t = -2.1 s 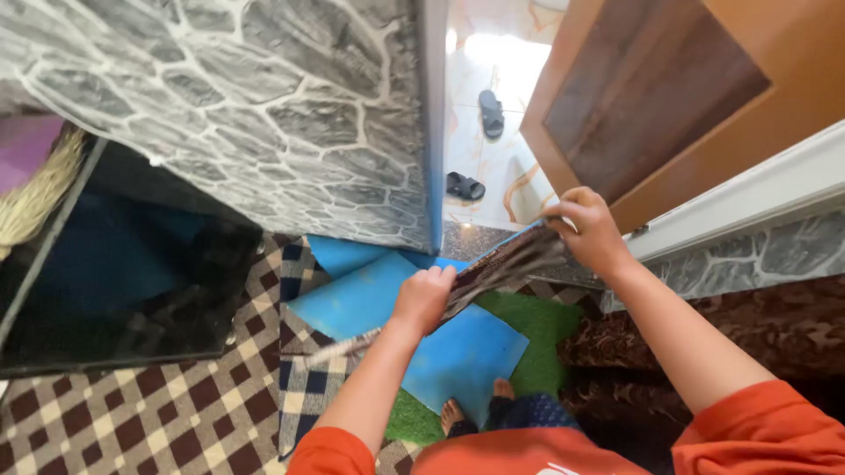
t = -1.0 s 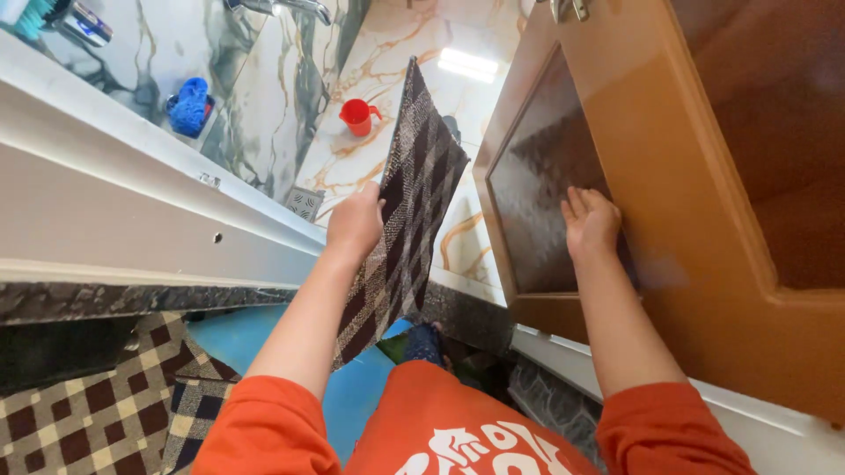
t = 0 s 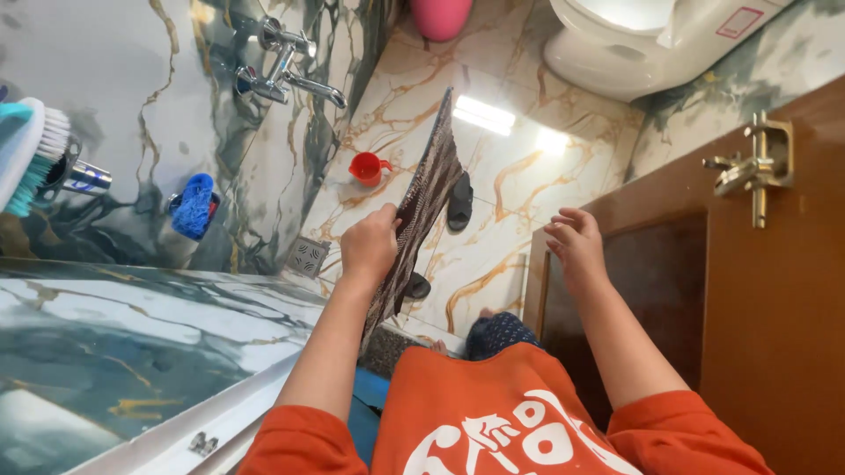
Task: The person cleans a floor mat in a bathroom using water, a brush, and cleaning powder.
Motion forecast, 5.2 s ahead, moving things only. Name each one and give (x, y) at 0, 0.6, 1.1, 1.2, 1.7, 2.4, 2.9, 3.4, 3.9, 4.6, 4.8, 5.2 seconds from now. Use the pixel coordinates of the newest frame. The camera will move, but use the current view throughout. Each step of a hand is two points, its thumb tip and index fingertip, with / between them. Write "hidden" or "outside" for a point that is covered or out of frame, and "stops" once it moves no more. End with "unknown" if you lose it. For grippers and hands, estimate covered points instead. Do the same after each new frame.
brown checkered floor mat: (420, 205) (406, 159) (503, 44) (505, 21) outside outside (476, 17) (446, 66) (430, 109) (409, 122) (411, 119) (419, 110)
left hand: (395, 219)/(389, 221) (452, 104)/(453, 105) (418, 51)/(410, 40) (419, 39)/(411, 30) outside (440, 26)/(434, 32) (435, 105)/(431, 109) (405, 186)/(401, 187) (248, 266)/(203, 250) (223, 346)/(155, 334) (226, 358)/(158, 352) (241, 367)/(175, 365)
right hand: (556, 225)/(563, 211) (475, 99)/(478, 100) (544, 2)/outside outside outside outside outside (468, 18)/(457, 27) (439, 74)/(430, 76) (426, 96)/(417, 94) (424, 93)/(416, 92) (436, 64)/(429, 62)

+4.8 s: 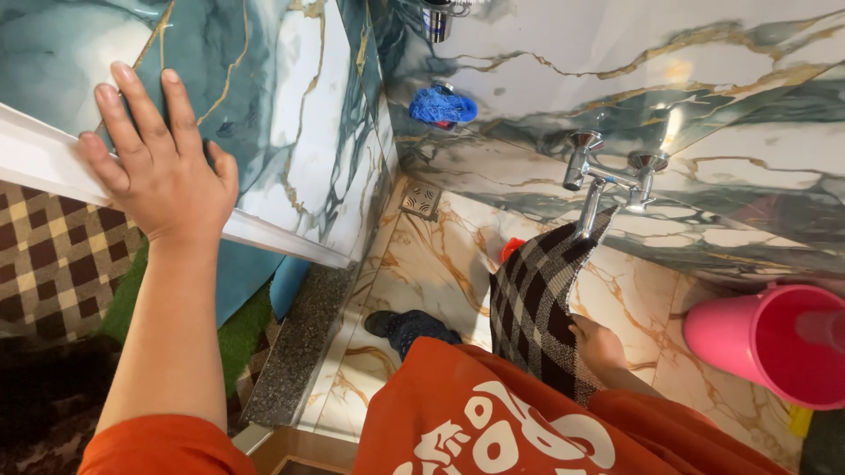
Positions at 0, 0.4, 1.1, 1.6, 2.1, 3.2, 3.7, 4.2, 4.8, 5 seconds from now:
brown checkered floor mat: (541, 310) (548, 316) (621, 357) (655, 327) (630, 310) (511, 381) (445, 366) (323, 380) (312, 366) (312, 366)
left hand: (187, 159)/(161, 98) (185, 173)/(164, 113) (454, 275)/(444, 253) (542, 355)/(541, 360) (614, 397)/(627, 404) (515, 433)/(504, 421) (447, 427)/(438, 416) (305, 463)/(295, 455) (468, 303)/(469, 298) (521, 266)/(520, 261)
right hand: (573, 326)/(575, 316) (610, 341)/(613, 332) (704, 381)/(704, 366) (737, 350)/(741, 343) (737, 336)/(738, 334) (631, 400)/(628, 403) (583, 364)/(579, 368) (556, 358)/(553, 358) (577, 321)/(570, 317) (607, 293)/(598, 288)

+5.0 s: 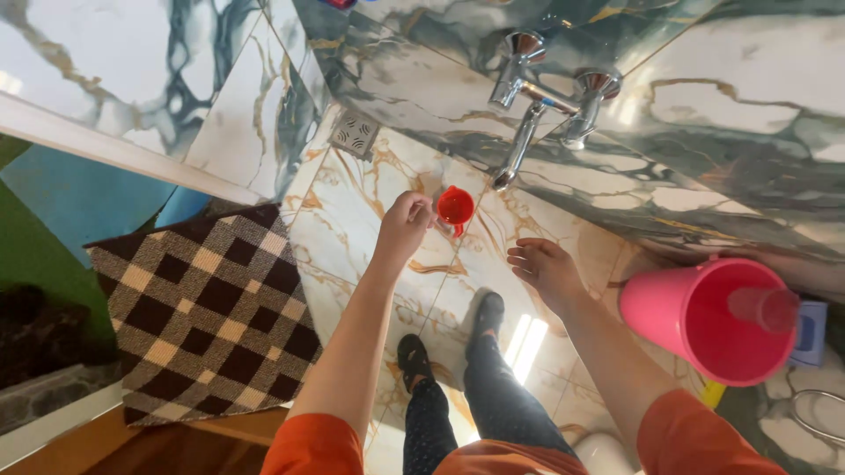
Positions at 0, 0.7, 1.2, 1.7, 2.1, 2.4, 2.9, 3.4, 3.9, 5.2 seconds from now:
left hand: (426, 207)/(428, 201) (496, 78)/(491, 102) (489, 76)/(495, 98) (438, 170)/(440, 173) (421, 245)/(428, 246) (409, 265)/(416, 265) (353, 301)/(367, 296) (308, 220)/(324, 216) outside outside
right hand: (529, 250)/(521, 244) (541, 222)/(534, 218) (538, 237)/(530, 234) (533, 241)/(524, 238) (519, 254)/(511, 249) (517, 267)/(507, 261) (524, 268)/(509, 262) (499, 151)/(483, 142) outside outside

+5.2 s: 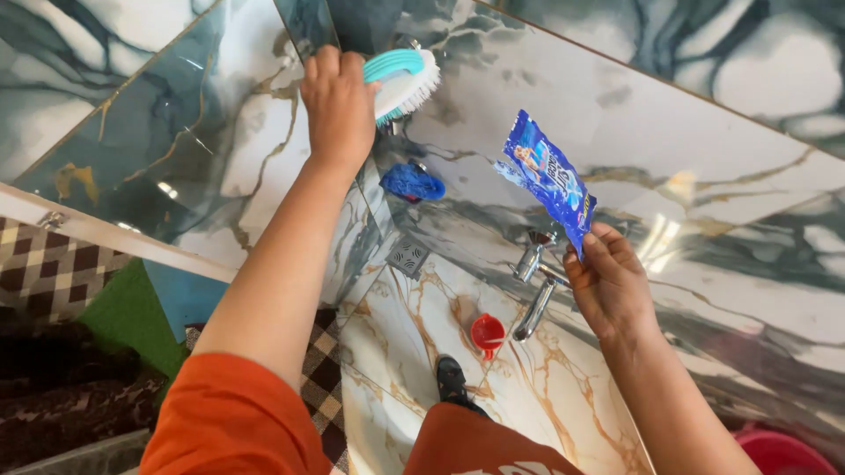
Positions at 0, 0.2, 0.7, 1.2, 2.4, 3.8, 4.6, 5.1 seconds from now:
teal and white scrub brush: (396, 82) (428, 206) outside outside outside outside hidden hidden
blue cleaning powder packet: (548, 178) (580, 286) outside outside outside outside hidden hidden
left hand: (378, 88)/(364, 68) (405, 205)/(394, 186) (531, 437)/(518, 421) outside outside outside unknown
right hand: (590, 237)/(591, 229) (611, 324)/(615, 313) outside outside outside outside outside (527, 379)/(522, 379)

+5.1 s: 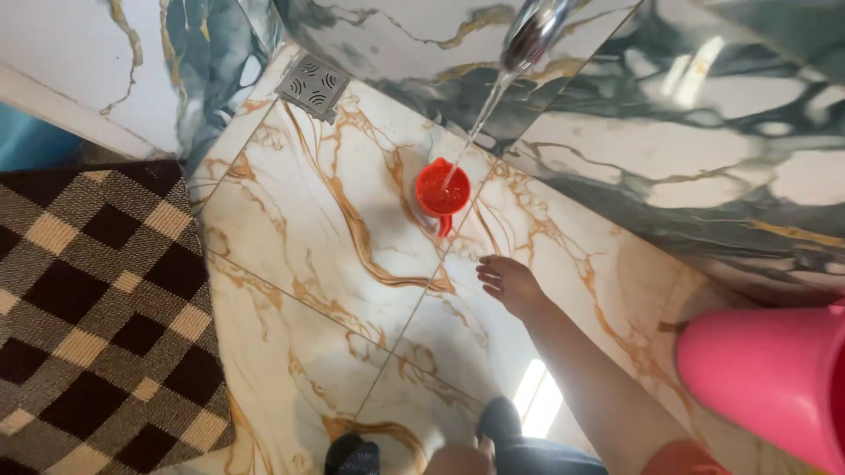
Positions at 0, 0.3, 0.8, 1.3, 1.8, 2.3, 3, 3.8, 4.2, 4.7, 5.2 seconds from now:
red plastic mug: (442, 190) (446, 188) (519, 275) (635, 441) (582, 386) (527, 376) (423, 306) (426, 216) (438, 203) (428, 205) (428, 205)
right hand: (495, 261)/(486, 264) (455, 201)/(454, 213) (539, 294)/(528, 293) (654, 449)/(646, 464) (594, 389)/(603, 404) (543, 372)/(557, 393) (443, 283)/(444, 296) (427, 233)/(423, 235) (443, 220)/(443, 227) (444, 169)/(442, 172) (294, 240)/(290, 245)

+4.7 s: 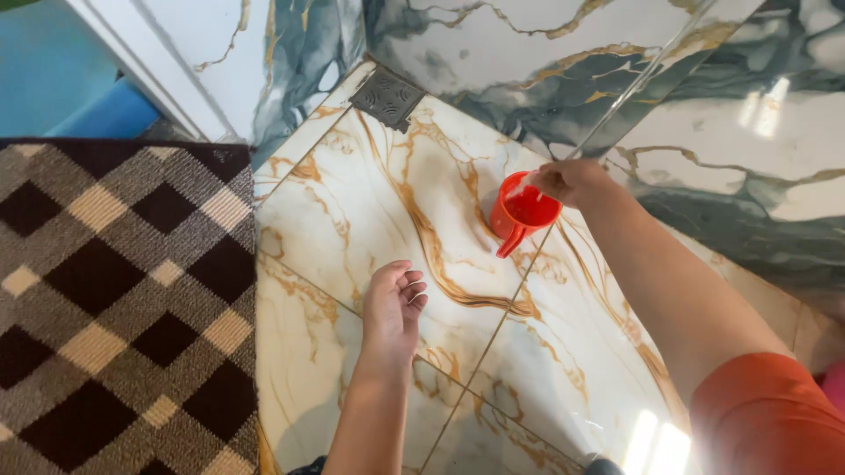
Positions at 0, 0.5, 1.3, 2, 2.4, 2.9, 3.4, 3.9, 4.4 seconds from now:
brown checkered floor mat: (119, 303) (119, 303) (113, 294) (25, 298) (145, 304) (261, 290) (396, 311) (378, 298) (418, 334)
left hand: (401, 266)/(405, 265) (331, 288)/(329, 287) (169, 455)/(151, 469) outside outside outside (184, 317)/(184, 272) (193, 280)/(193, 227) (340, 336)/(364, 239)
right hand: (545, 164)/(542, 167) (383, 219)/(375, 227) (375, 280)/(367, 287) (312, 221)/(309, 246) (330, 172)/(323, 188) (403, 190)/(376, 148) (545, 278)/(505, 222) (552, 300)/(536, 244) (534, 403)/(502, 329)

